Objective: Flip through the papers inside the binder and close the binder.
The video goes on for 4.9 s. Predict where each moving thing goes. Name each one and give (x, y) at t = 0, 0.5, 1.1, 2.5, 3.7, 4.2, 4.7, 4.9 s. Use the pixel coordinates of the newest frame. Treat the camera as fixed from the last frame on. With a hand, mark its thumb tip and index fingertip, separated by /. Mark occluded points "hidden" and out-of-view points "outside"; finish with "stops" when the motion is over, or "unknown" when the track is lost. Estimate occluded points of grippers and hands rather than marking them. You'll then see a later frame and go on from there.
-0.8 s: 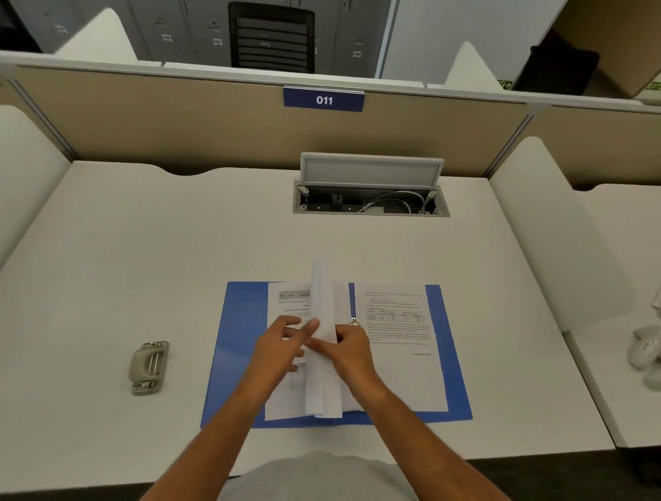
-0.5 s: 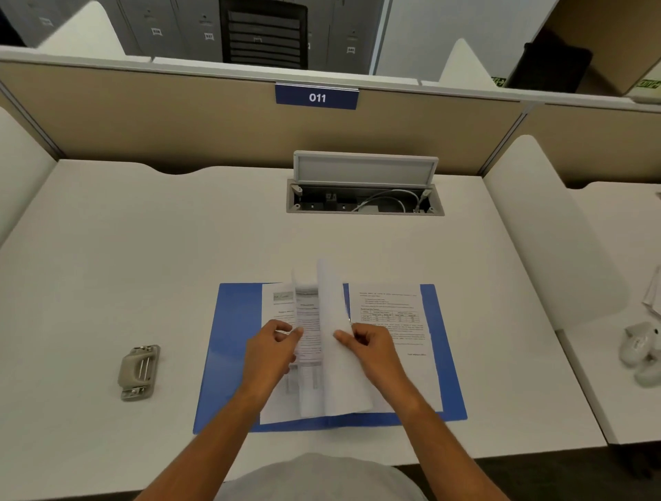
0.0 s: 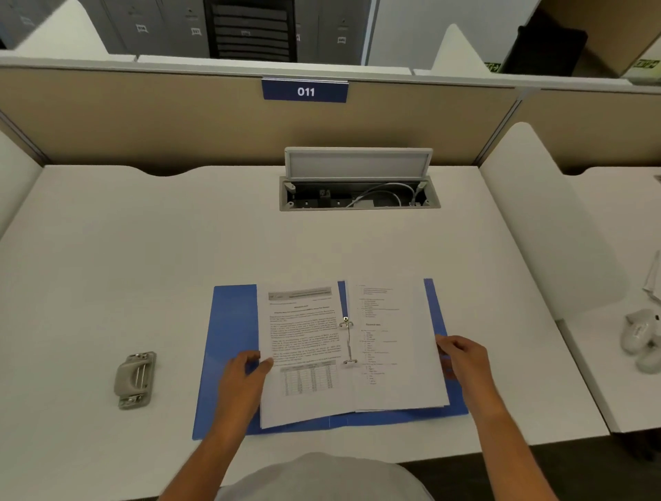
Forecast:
stack of printed papers: (349, 351) (345, 351) (330, 350) (304, 354) (306, 352) (308, 351) (389, 344) (393, 345)
left hand: (270, 359)/(265, 355) (274, 360)/(263, 351) (271, 350)/(285, 352) (276, 340)/(297, 342) (306, 349)/(295, 347) (289, 344)/(274, 342) (385, 338)/(380, 323) (352, 330)/(356, 332)
right hand: (438, 340)/(434, 348) (402, 341)/(425, 336) (385, 331)/(384, 339) (314, 347)/(328, 360) (321, 347)/(317, 347) (337, 335)/(336, 344) (474, 345)/(474, 351) (441, 339)/(429, 354)

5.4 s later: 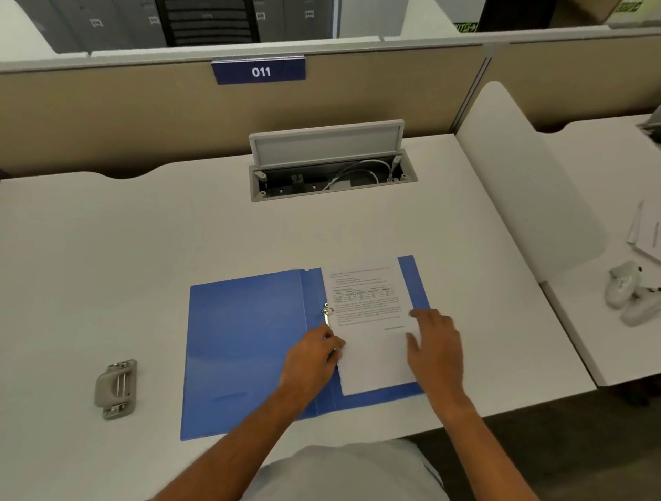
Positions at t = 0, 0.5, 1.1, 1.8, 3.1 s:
blue ring binder: (309, 342) (309, 342) (306, 345) (379, 332) (245, 312)
left hand: (340, 348)/(341, 337) (213, 377)/(180, 368) (149, 352)/(169, 358) (345, 399)/(347, 345) (232, 370)/(207, 315)
right hand: (408, 338)/(413, 314) (341, 369)/(342, 343) (332, 366)/(332, 339) (436, 315)/(404, 332) (281, 364)/(270, 296)

